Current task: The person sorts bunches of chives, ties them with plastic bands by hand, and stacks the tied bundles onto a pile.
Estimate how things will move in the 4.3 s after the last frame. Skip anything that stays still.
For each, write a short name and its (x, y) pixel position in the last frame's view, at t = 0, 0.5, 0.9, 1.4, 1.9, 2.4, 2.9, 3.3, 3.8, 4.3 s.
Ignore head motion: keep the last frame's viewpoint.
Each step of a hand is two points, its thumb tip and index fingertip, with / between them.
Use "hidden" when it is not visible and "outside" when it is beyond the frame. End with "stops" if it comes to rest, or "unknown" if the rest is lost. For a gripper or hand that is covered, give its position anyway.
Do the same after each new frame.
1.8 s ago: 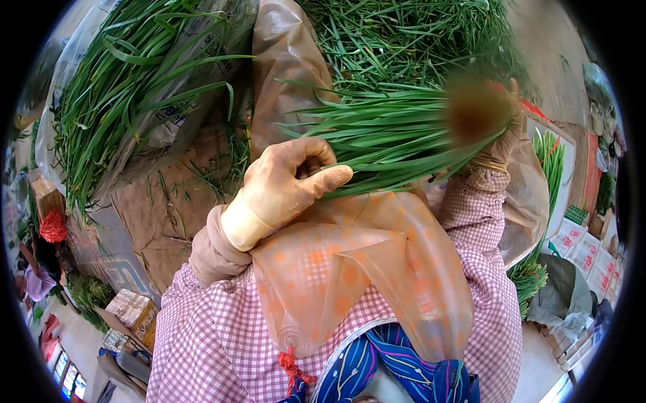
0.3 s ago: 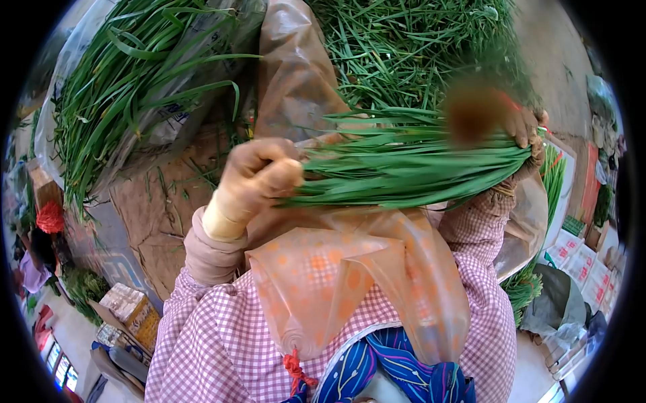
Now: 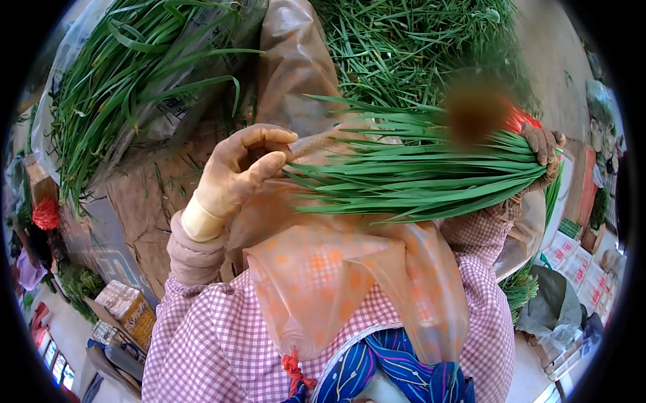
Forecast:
bunch of green chives: (429, 171) (439, 170) (435, 165) (464, 84) (345, 65) (331, 67) (298, 92) (305, 102) (315, 107) (330, 111)
left hand: (280, 149)/(286, 150) (412, 142)/(396, 134) (433, 88)/(429, 105) (371, 38)/(379, 72) (325, 108)/(356, 119) (308, 151)/(334, 134) (279, 188)/(291, 165) (277, 198)/(293, 171) (280, 203)/(301, 172) (279, 204)/(307, 169)
right hand: (555, 171)/(562, 139) (550, 162)/(559, 134) (537, 147)/(544, 121) (548, 91)/(565, 92) (277, 199)/(258, 192) (231, 224)/(218, 220) (445, 104)/(433, 100) (442, 69)/(436, 78) (389, 66)/(403, 62) (418, 21)/(407, 17)

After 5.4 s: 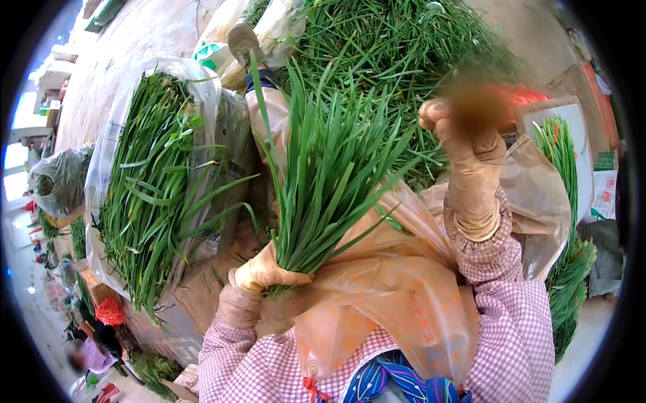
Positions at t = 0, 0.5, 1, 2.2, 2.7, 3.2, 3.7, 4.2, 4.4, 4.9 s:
bunch of green chives: (321, 186) (343, 194) (349, 206) (327, 192) (328, 196) (327, 199) (332, 204) (338, 205) (338, 207) (332, 214)
left hand: (312, 279)/(319, 246) (304, 255)/(298, 220) (291, 248)/(285, 213) (298, 256)/(285, 214) (295, 257)/(275, 210) (293, 261)/(292, 223) (299, 264)/(300, 226) (292, 255)/(308, 227) stops
right hand: (437, 116)/(430, 112) (362, 173)/(359, 153) (453, 129)/(440, 131) (390, 149)/(391, 150) (397, 170)/(395, 159) (385, 201)/(374, 185) (348, 190)/(355, 188) (362, 150)/(361, 155) (347, 152)/(345, 149) (326, 171)/(332, 170)

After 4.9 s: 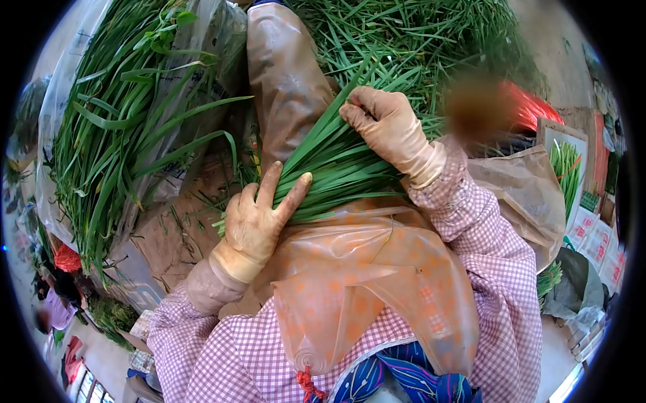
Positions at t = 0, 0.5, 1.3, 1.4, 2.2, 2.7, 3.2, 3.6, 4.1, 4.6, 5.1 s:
bunch of green chives: (335, 163) (310, 107) (342, 116) (346, 111) (317, 122) (314, 124) (305, 123) (291, 129) (318, 134) (336, 134) (338, 140)
left hand: (276, 204)/(303, 174) (269, 200)/(266, 140) (315, 243)/(332, 200) (327, 246)/(338, 194) (323, 244)/(332, 227) (317, 234)/(328, 221) (305, 244)/(322, 222) (296, 235)/(298, 239) (316, 235)/(322, 241) (329, 262)/(334, 247) (328, 259)/(336, 244)
right hand: (343, 109)/(348, 111) (446, 94)/(455, 72) (335, 195)/(314, 150) (333, 190)/(318, 145) (451, 178)/(437, 158) (421, 113)/(421, 117) (398, 159)/(415, 119) (367, 196)/(380, 173) (408, 135)/(403, 109) (450, 150)/(438, 142) (450, 105)/(438, 61)

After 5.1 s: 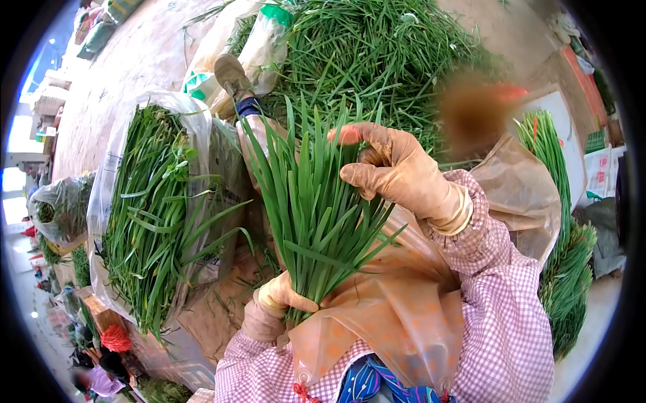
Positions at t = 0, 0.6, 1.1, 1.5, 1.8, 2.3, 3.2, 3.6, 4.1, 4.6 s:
bunch of green chives: (316, 215) (318, 216) (322, 214) (332, 210) (339, 212) (344, 201) (397, 203) (421, 202) (606, 187) (558, 166)
red plastic band: (535, 126) (535, 126) (535, 126) (535, 126) (535, 126) (535, 126) (535, 126) (535, 126) (535, 126) (458, 137)
left hand: (331, 302)/(335, 291) (335, 299)/(343, 283) (330, 303)/(346, 283) (346, 297)/(360, 270) (348, 294)/(360, 270) (323, 291)/(330, 260) (319, 211)/(339, 176) (414, 178)/(427, 163) (542, 167)/(556, 145) (536, 155)/(533, 151)
right hand: (343, 173)/(336, 142) (342, 179)/(354, 174) (353, 167)/(358, 161) (393, 122)/(390, 125) (453, 103)/(444, 99) (440, 107)/(435, 110) (566, 124)/(550, 110) (415, 239)/(417, 129) (595, 227)/(594, 188) (553, 182)/(565, 155)

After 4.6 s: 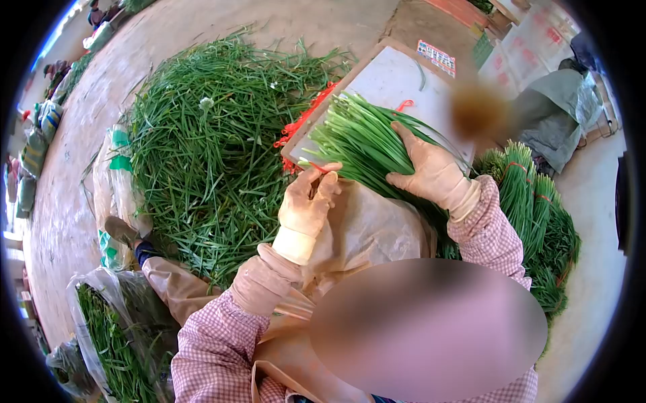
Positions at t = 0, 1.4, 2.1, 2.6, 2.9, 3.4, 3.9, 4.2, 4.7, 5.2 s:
large bunch of trimmed chives: (384, 153) (384, 153) (384, 153) (384, 153) (376, 150) (380, 155) (386, 161) (388, 166) (389, 170) (378, 150)
red plastic band: (318, 167) (313, 194) (308, 192) (346, 201) (393, 123) (389, 129) (378, 141) (370, 134) (382, 149) (417, 167)
left hand: (334, 175)/(338, 166) (323, 198)/(321, 177) (334, 182)/(333, 183) (349, 188)/(344, 184) (385, 182)/(382, 169) (377, 181)/(375, 170) (378, 149)/(376, 148) (379, 145)/(377, 146) (382, 148)/(377, 142) (307, 135)/(299, 124)
right hand: (393, 173)/(397, 126) (425, 123)/(425, 112) (404, 113)/(410, 120) (404, 119)/(406, 120) (393, 123)/(392, 113) (379, 124)/(379, 122) (386, 130)/(383, 125) (387, 131)/(383, 126) (394, 137)/(385, 136) (402, 125)/(401, 127)

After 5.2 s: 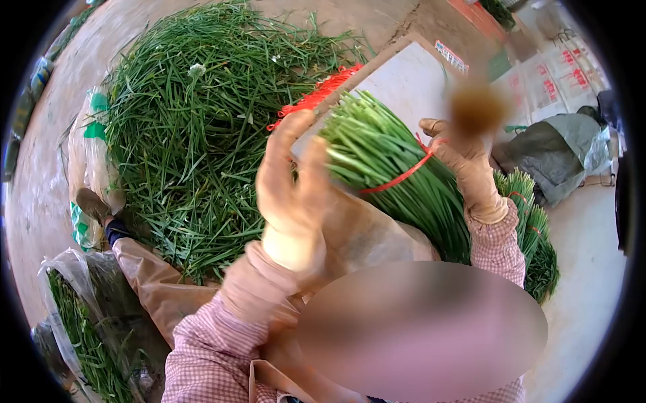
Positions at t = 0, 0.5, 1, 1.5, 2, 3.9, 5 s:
large bunch of trimmed chives: (399, 166) (387, 175) (384, 180) (394, 182) (389, 185) (416, 185) (411, 186)
red plastic band: (412, 169) (413, 188) (421, 204) (425, 187) (418, 192) (417, 186) (416, 182)
left hand: (324, 139)/(312, 120) (303, 92)/(331, 91) (352, 108)/(353, 91) (310, 114)/(316, 85) (309, 111)/(333, 92) (379, 141)/(367, 101) (352, 198)/(372, 184)
right hand: (434, 145)/(431, 146) (424, 162)/(418, 163) (424, 200)/(422, 195) (432, 158)/(427, 151) (424, 171)/(420, 166) (421, 157)/(419, 150) (425, 145)/(415, 140)

